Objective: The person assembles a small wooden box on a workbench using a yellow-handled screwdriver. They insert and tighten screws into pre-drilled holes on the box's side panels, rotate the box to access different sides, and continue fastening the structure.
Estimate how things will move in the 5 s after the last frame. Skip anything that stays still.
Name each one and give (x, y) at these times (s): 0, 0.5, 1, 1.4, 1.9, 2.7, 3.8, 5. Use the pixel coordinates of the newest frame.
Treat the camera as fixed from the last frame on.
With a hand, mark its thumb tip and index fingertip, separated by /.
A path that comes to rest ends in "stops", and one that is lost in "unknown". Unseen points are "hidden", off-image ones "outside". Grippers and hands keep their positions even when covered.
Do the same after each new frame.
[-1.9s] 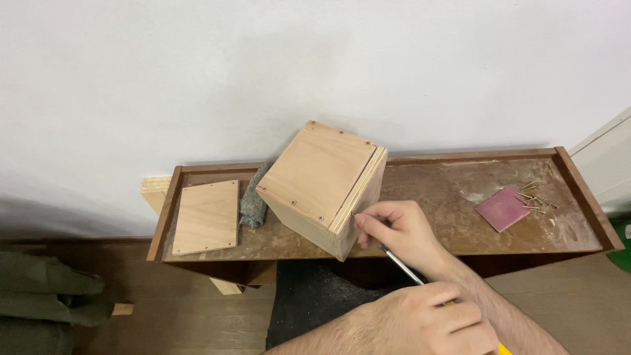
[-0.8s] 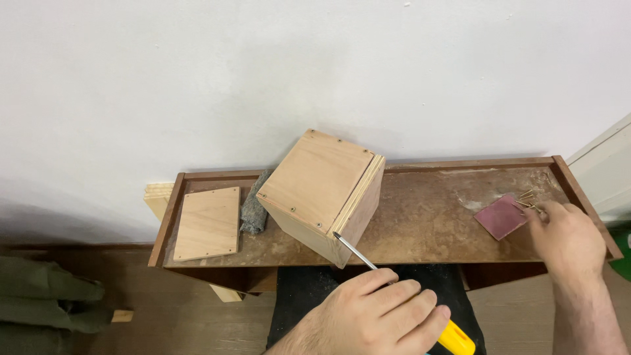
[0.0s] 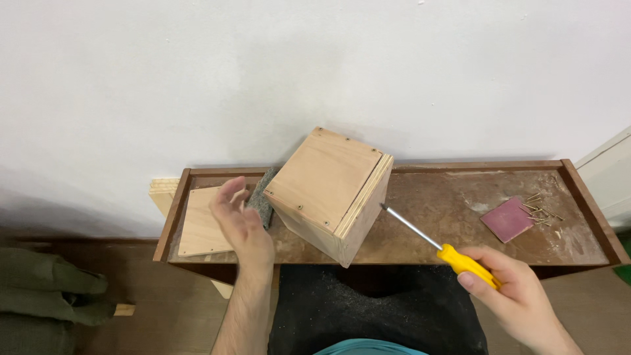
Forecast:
small plywood box: (329, 194) (332, 194) (350, 184) (335, 191) (334, 194) (324, 188) (319, 189) (319, 189)
yellow-handled screwdriver: (442, 249) (436, 262) (442, 254) (458, 254) (441, 252) (427, 241) (431, 226) (428, 228)
left hand: (246, 204)/(234, 185) (278, 202)/(286, 209) (341, 216)/(295, 216) (375, 238)/(324, 225) (381, 251)/(334, 233) (376, 237)/(330, 226) (456, 247)/(446, 239) (454, 230)/(460, 230)
right hand: (462, 275)/(452, 262) (457, 284)/(448, 273) (458, 278)/(449, 266) (476, 276)/(473, 260) (456, 265)/(454, 256) (444, 238)/(441, 260) (490, 223)/(463, 210) (476, 241)/(471, 227)

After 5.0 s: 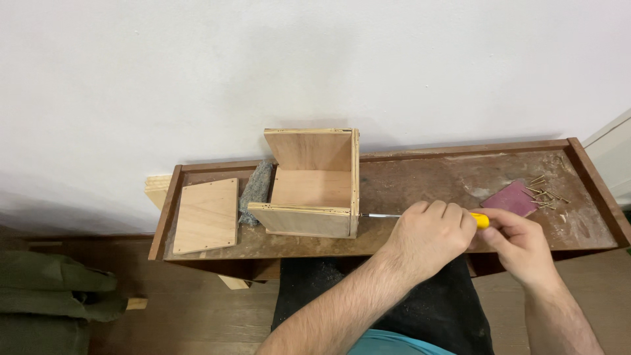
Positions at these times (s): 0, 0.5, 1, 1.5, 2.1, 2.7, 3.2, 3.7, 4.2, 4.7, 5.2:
left hand: (453, 219)/(459, 220) (466, 219)/(465, 223) (470, 224)/(471, 240) (390, 247)/(361, 199) (352, 221)/(330, 216) stops
right hand: (477, 229)/(472, 214) (479, 231)/(475, 219) (489, 236)/(485, 221) (485, 230)/(479, 216) (479, 229)/(472, 216) (469, 229)/(466, 210) (458, 215)/(470, 243) (443, 224)/(433, 206) (434, 230)/(428, 203) (443, 220)/(449, 212) (434, 231)/(434, 216)

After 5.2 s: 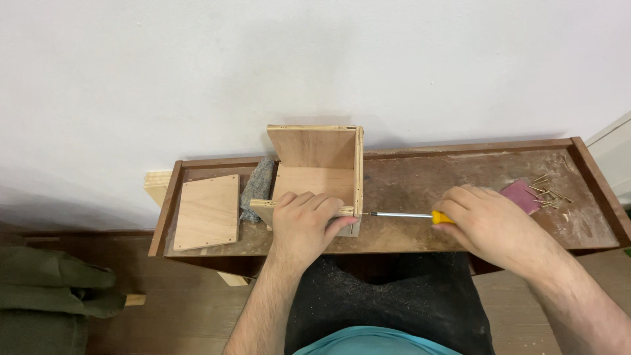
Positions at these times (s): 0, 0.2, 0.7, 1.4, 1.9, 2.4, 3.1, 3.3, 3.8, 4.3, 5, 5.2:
yellow-handled screwdriver: (433, 216) (435, 215) (435, 218) (442, 212) (436, 218) (436, 216) (435, 216) (437, 216) (438, 216) (439, 215) (440, 212) (447, 203)
right hand: (437, 229)/(437, 214) (443, 221)/(447, 209) (438, 223)/(441, 212) (441, 226)/(447, 214) (436, 230)/(439, 217) (437, 230)/(441, 220) (439, 228)/(438, 213) (443, 226)/(444, 209) (444, 226)/(445, 209) (446, 222)/(445, 208) (456, 206)/(450, 206) (451, 206)/(454, 201)

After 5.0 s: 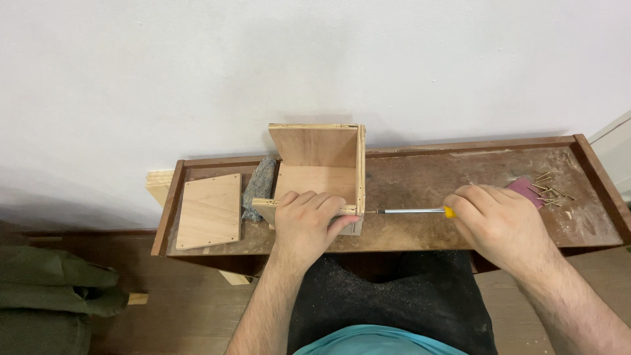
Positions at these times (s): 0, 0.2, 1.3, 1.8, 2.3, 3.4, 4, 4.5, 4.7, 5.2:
small plywood box: (315, 179) (316, 180) (316, 179) (315, 179) (317, 179) (312, 181) (311, 192) stops
yellow-handled screwdriver: (443, 210) (450, 201) (428, 194) (428, 194) (428, 194) (431, 192) (436, 187) (427, 189) (425, 186) (426, 183)
brass screw: (372, 211) (371, 212) (371, 212) (390, 205) (536, 185) hidden hidden hidden hidden hidden
left hand: (362, 217)/(337, 214) (361, 218)/(336, 215) (358, 217)/(343, 209) (358, 217)/(343, 207) (362, 217)/(338, 213) (361, 216)/(346, 213) (332, 238)/(311, 238) (352, 215)/(333, 207) (347, 210)/(331, 206) (347, 210)/(332, 206)
right hand: (459, 204)/(453, 204) (454, 204)/(457, 199) (381, 213)/(373, 215) (402, 214)/(404, 209) (541, 190)/(546, 193) (442, 215)/(448, 201) (447, 199)/(447, 195) (444, 193)/(440, 198) (445, 189)/(442, 210) (452, 190)/(439, 190)

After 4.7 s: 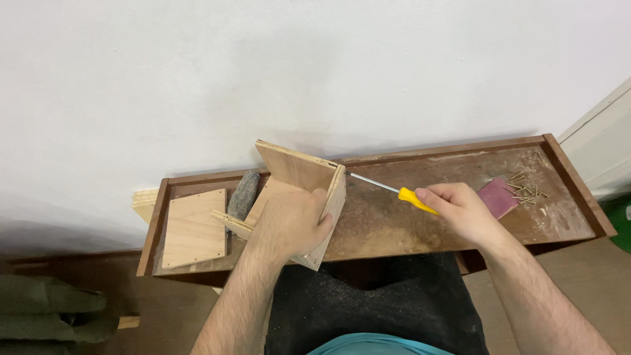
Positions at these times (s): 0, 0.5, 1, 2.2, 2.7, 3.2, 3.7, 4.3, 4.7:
right hand: (423, 193)/(422, 214) (429, 195)/(417, 195) (419, 198)/(415, 191) (389, 196)/(395, 182) (354, 179)/(356, 180) (357, 185)/(356, 178) (357, 178)/(355, 175) stops

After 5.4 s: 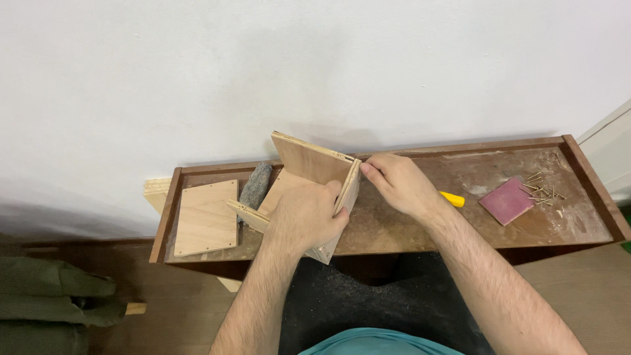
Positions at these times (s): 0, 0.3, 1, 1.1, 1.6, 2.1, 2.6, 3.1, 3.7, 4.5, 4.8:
brass screw: (363, 165) (364, 165) (365, 166) (365, 166) (365, 167) (366, 166) (368, 169) (372, 168) (530, 183) hidden hidden
right hand: (366, 173)/(369, 174) (367, 166)/(367, 182) (370, 168)/(369, 173) (370, 171)/(370, 172) (367, 169)/(368, 182) (365, 166)/(364, 171) (369, 175)/(366, 172) (380, 177)/(381, 174) (536, 184)/(542, 185) (437, 214)/(439, 202) (429, 212)/(425, 210)

